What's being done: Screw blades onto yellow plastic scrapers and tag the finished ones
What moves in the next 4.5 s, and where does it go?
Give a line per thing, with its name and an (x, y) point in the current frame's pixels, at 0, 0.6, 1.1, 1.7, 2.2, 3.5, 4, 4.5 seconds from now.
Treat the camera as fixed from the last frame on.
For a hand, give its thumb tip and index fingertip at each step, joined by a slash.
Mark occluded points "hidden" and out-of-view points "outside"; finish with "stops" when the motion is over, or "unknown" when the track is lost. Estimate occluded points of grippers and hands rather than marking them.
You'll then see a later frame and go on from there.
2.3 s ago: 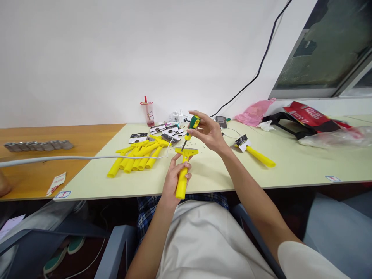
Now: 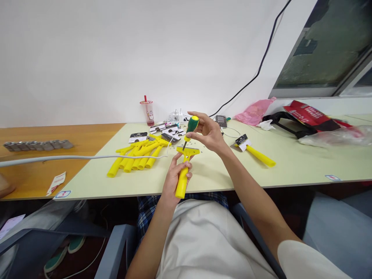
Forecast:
green and yellow screwdriver: (191, 129) (191, 129) (190, 130) (189, 130) (191, 128) (198, 135) (199, 130) (206, 118)
right hand: (186, 137)/(187, 113) (189, 134)/(188, 116) (186, 136)/(185, 117) (188, 134)/(185, 114) (192, 131)/(190, 111) (194, 138)/(192, 129) (194, 131)/(193, 121) (203, 115)/(209, 99)

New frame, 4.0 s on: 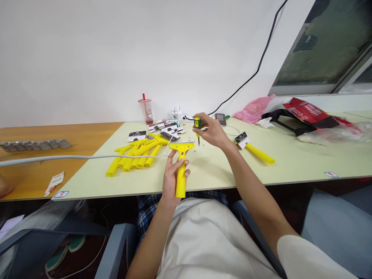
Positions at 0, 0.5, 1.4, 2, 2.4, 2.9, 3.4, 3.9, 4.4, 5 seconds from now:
green and yellow screwdriver: (198, 128) (205, 115) (197, 123) stops
right hand: (193, 129)/(192, 119) (202, 113)/(208, 97) (193, 121)/(196, 106) (192, 123)/(196, 106) (193, 123)/(196, 106) (193, 123)/(195, 106) (193, 123)/(196, 107) (193, 122)/(196, 106) (193, 123)/(195, 107) (194, 120)/(197, 108)

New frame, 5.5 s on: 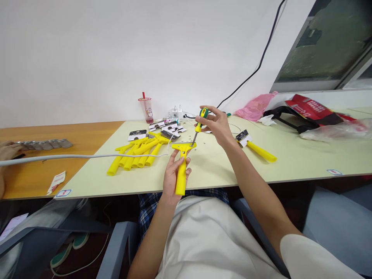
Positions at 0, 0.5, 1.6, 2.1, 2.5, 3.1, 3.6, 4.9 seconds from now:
right hand: (195, 117)/(199, 108) (196, 116)/(201, 108) (194, 118)/(198, 103) (196, 122)/(195, 101) (201, 119)/(194, 102) (201, 117)/(193, 105) (194, 120)/(194, 108) (194, 122)/(192, 111)

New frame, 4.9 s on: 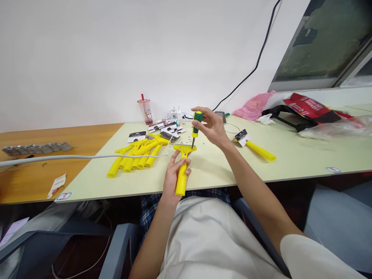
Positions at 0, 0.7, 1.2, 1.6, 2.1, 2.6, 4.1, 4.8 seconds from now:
green and yellow screwdriver: (196, 125) (195, 129) (206, 117) (199, 122) stops
right hand: (192, 123)/(190, 112) (188, 128)/(189, 115) (207, 110)/(209, 100) (197, 118)/(201, 106) (195, 120)/(199, 108) (194, 120)/(198, 108) (197, 121)/(200, 110) (195, 122)/(194, 105)

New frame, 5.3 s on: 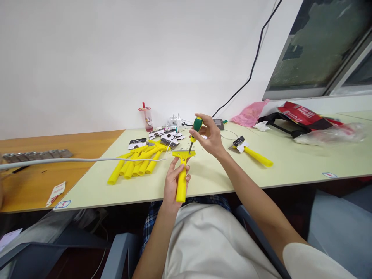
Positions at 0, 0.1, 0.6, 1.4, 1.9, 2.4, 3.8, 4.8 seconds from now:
right hand: (190, 133)/(194, 116) (190, 133)/(195, 115) (188, 135)/(195, 116) (189, 133)/(197, 115) (189, 135)/(193, 117) (187, 136)/(192, 120) (188, 134)/(190, 121) (189, 134)/(186, 121)

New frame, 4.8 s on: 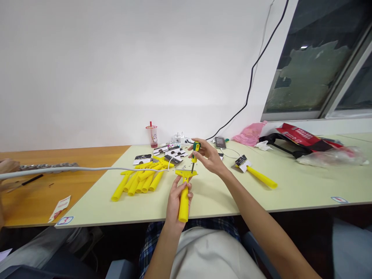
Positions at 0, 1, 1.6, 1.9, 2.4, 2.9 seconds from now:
green and yellow screwdriver: (195, 153) (194, 153) (194, 153) (196, 153) (197, 155) (203, 157)
right hand: (193, 153)/(191, 141) (192, 154)/(192, 141) (191, 154)/(190, 142) (191, 153)/(191, 141) (188, 158)/(191, 146) (190, 152)/(205, 153)

